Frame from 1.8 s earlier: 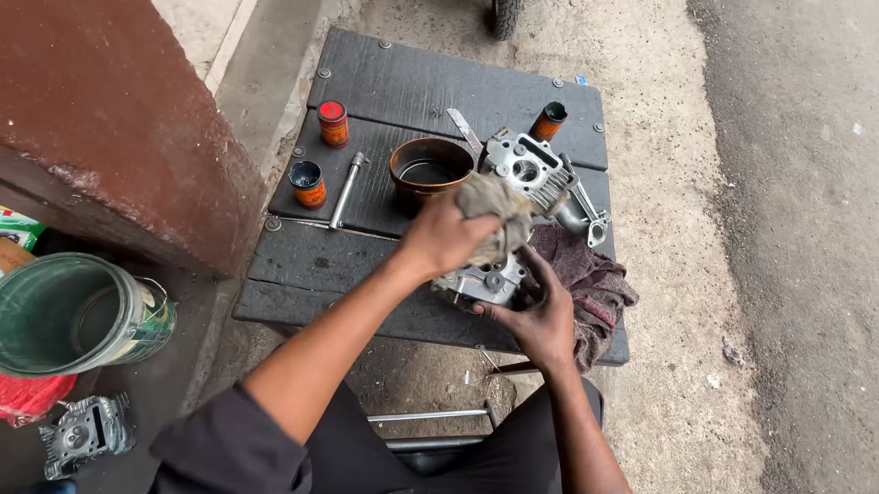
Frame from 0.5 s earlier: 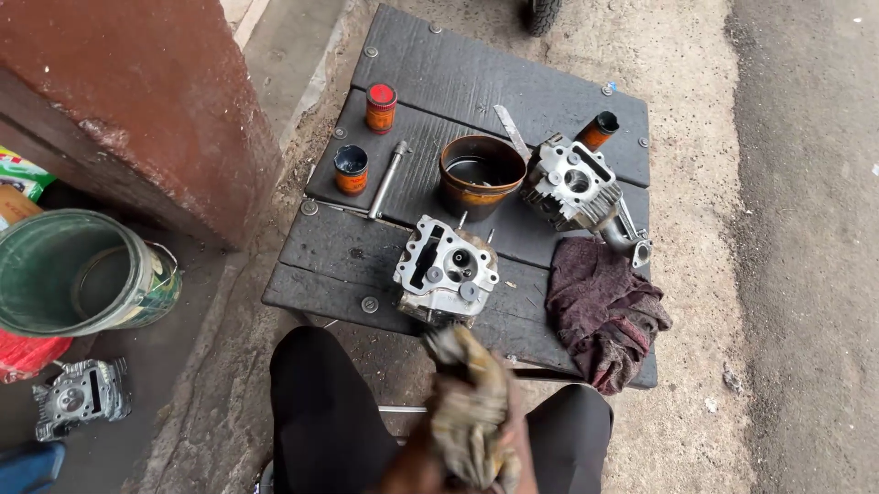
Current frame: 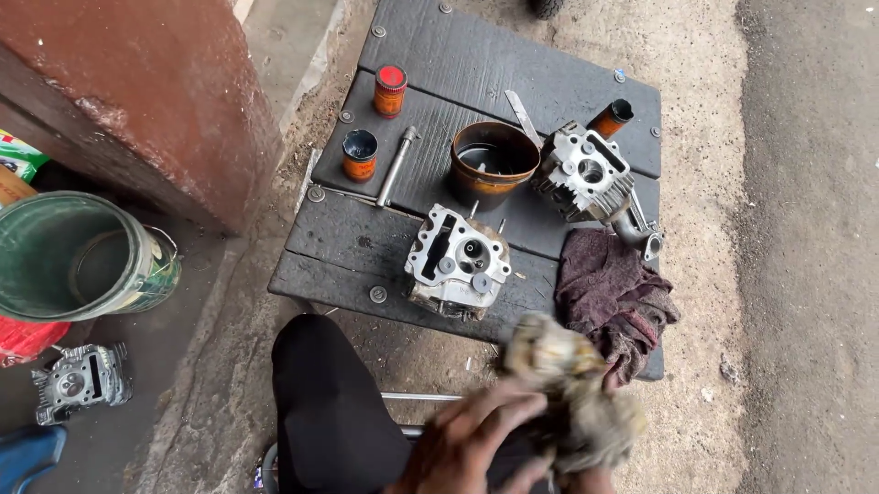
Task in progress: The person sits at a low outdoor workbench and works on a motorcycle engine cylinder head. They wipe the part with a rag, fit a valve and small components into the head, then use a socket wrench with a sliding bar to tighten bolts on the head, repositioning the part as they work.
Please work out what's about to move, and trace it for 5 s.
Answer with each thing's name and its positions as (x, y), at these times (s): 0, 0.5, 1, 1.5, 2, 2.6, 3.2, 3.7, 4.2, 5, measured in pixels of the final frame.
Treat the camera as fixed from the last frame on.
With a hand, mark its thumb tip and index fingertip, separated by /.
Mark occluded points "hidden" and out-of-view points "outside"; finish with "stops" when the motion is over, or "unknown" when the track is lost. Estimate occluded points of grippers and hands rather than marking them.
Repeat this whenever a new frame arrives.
stained beige rag: (570, 391) (534, 423) (502, 415) (586, 317) (576, 309) stops
dark engine valve: (481, 283) (481, 283) (481, 283) (488, 267) (496, 251) (475, 247) (495, 258) stops
small steel engine valve: (446, 265) (446, 265) (446, 265) (446, 265) (446, 265) (446, 265) (446, 265) (446, 265) (446, 265) (475, 249)
left hand: (543, 483)/(554, 419) (521, 454)/(516, 408) (505, 424)/(506, 396) (515, 328)/(502, 295) (510, 274)/(494, 248) (483, 260)/(474, 231) (493, 272)/(491, 246) (503, 320)/(487, 253) (492, 328)/(467, 243) (502, 244)/(501, 217)
right hand: (589, 390)/(559, 376) (515, 472)/(504, 447) (516, 443)/(520, 389) (587, 321)/(611, 289) (543, 315)/(567, 279) (542, 311)/(567, 277) (541, 310)/(566, 278) (544, 310)/(567, 279) stops

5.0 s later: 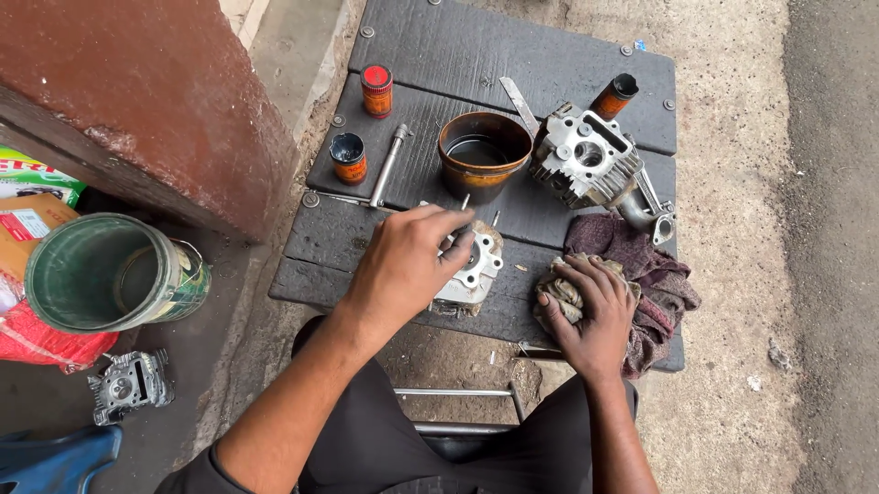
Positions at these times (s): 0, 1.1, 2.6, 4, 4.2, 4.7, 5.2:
aluminium cylinder head with two studs: (460, 261) (460, 261) (459, 257) (433, 257) (433, 258) (438, 263) (452, 260)
small steel engine valve: (448, 244) hidden (459, 259) hidden hidden hidden hidden
left hand: (470, 238)/(469, 211) (472, 256)/(473, 237) (439, 310)/(453, 236) (426, 260)/(383, 249) (424, 259)/(386, 248) (431, 267)/(377, 241) (462, 324)/(438, 223)
right hand: (539, 297)/(559, 267) (537, 296)/(558, 268) (541, 297)/(562, 266) (432, 275)/(454, 251) (437, 269)/(461, 250) (593, 256)/(575, 244) (491, 261)/(483, 268)

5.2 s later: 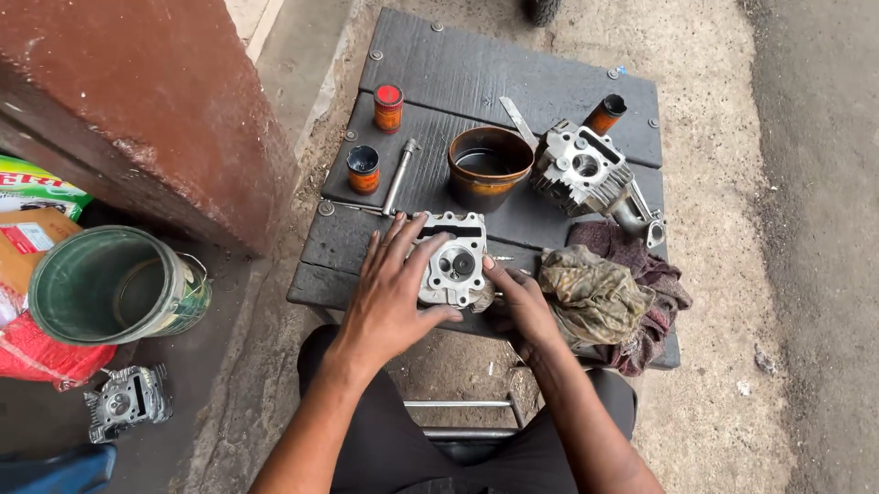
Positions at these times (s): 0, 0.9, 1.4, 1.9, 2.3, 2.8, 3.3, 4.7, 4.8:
dark engine valve: (463, 263) (440, 308) hidden hidden hidden hidden hidden (533, 351) (534, 350)
open orange paste tin: (363, 169) (363, 169) (363, 169) (373, 203) (353, 261) (356, 263) (343, 230) (352, 220) (352, 220)
left hand: (462, 321)/(439, 226) (402, 284)/(413, 275) (364, 237)/(362, 226) (386, 215)/(363, 178) (368, 288)/(351, 276) (377, 280)/(352, 275) (359, 243)/(345, 230) (463, 435)/(491, 324) (468, 437)/(496, 326)
right hand: (488, 264)/(479, 272) (460, 323)/(480, 294) (541, 328)/(553, 323) (611, 288)/(604, 306) (617, 287)/(608, 305) (618, 292)/(608, 306) (628, 337)/(616, 336) (551, 361)/(554, 344) (554, 361)/(558, 346)

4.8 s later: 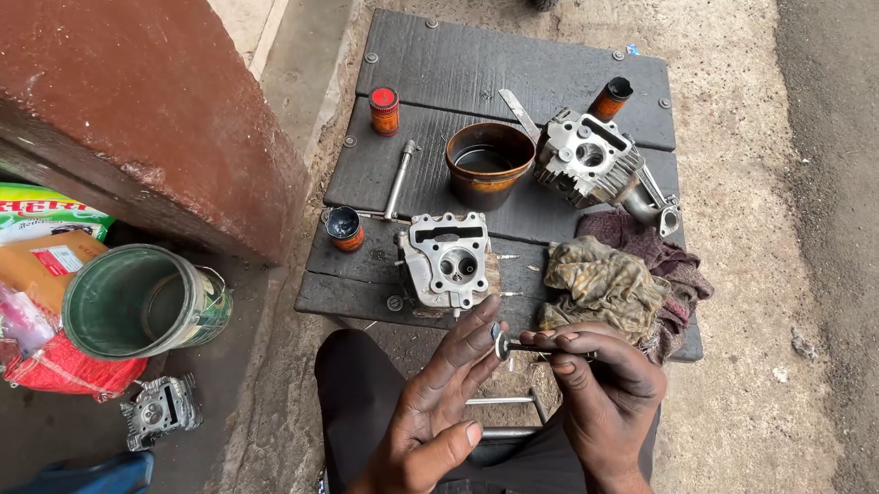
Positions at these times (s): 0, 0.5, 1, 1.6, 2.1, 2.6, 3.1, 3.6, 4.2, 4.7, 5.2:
dark engine valve: (538, 347) (543, 353) (548, 355) (561, 366) (574, 375) (584, 381) (587, 383) (566, 376) (476, 168) (520, 125) (505, 139)
left hand: (471, 440)/(495, 326) (482, 441)/(503, 334) (492, 432)/(508, 340) (502, 425)/(518, 350) (508, 423)/(523, 360) (512, 419)/(529, 371) (508, 418)/(529, 377) (483, 419)/(481, 392) (330, 452)/(305, 423) (332, 441)/(303, 410) (341, 442)/(323, 405)
right hand: (560, 358)/(562, 342) (561, 368)/(571, 352) (565, 367)/(579, 354) (575, 376)/(591, 369) (586, 389)/(600, 373) (595, 395)/(611, 381) (599, 394)/(617, 386) (588, 386)/(608, 377) (478, 150)/(491, 142) (543, 117)/(551, 131) (526, 151)/(521, 157)

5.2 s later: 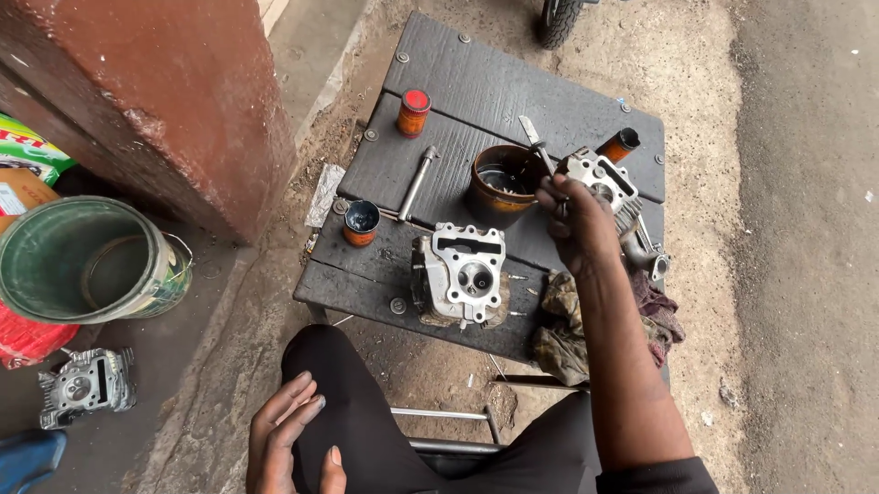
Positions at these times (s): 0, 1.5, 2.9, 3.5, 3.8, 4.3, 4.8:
stained beige rag: (560, 329) (560, 329) (560, 329) (584, 312) (625, 350) (578, 372) (549, 359)
dark engine valve: (545, 161) (481, 285) (493, 276) stops
small steel engine valve: hidden hidden (484, 409) (538, 394) (625, 336) (615, 349) (606, 361)
left hand: (332, 441)/(318, 399) (348, 442)/(340, 390) (504, 428)/(479, 358) (520, 361)/(504, 314) (599, 308)/(582, 258) (604, 368)/(623, 337) (567, 372)/(553, 312)
right hand: (562, 177)/(553, 181) (494, 285)/(505, 266) (582, 471)/(512, 324) (601, 333)/(606, 315) (624, 346)/(610, 337) (595, 381)/(586, 352) (539, 410)/(527, 377)

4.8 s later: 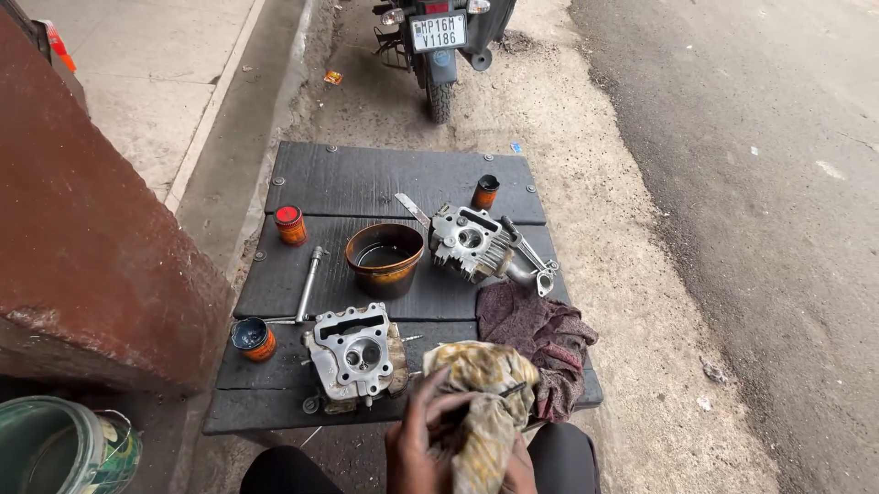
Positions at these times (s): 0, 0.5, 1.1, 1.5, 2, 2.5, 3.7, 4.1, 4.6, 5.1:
stained beige rag: (481, 405) (521, 384) (442, 391) (462, 406) (467, 462) outside (477, 344) (459, 322) stops
small steel engine valve: (475, 398) (473, 412) (490, 442) (527, 392) (516, 413) (478, 460) (385, 442) (410, 455) (424, 416) (419, 418)
left hand: (473, 416)/(440, 364) (464, 433)/(431, 381) (455, 437)/(402, 362) (478, 463)/(441, 397) (485, 478)/(454, 427) (470, 450)/(445, 373) (394, 438)/(350, 373) (394, 460)/(365, 385) outside/(393, 415) outside/(398, 415)
right hand: (501, 458)/(486, 427) (528, 401)/(518, 381) (461, 448)/(468, 393) (504, 411)/(495, 420) (493, 409)/(479, 415) (447, 467)/(447, 438) (451, 396)/(465, 352) (417, 453)/(425, 387) (443, 419)/(458, 377) (441, 422)/(451, 402)

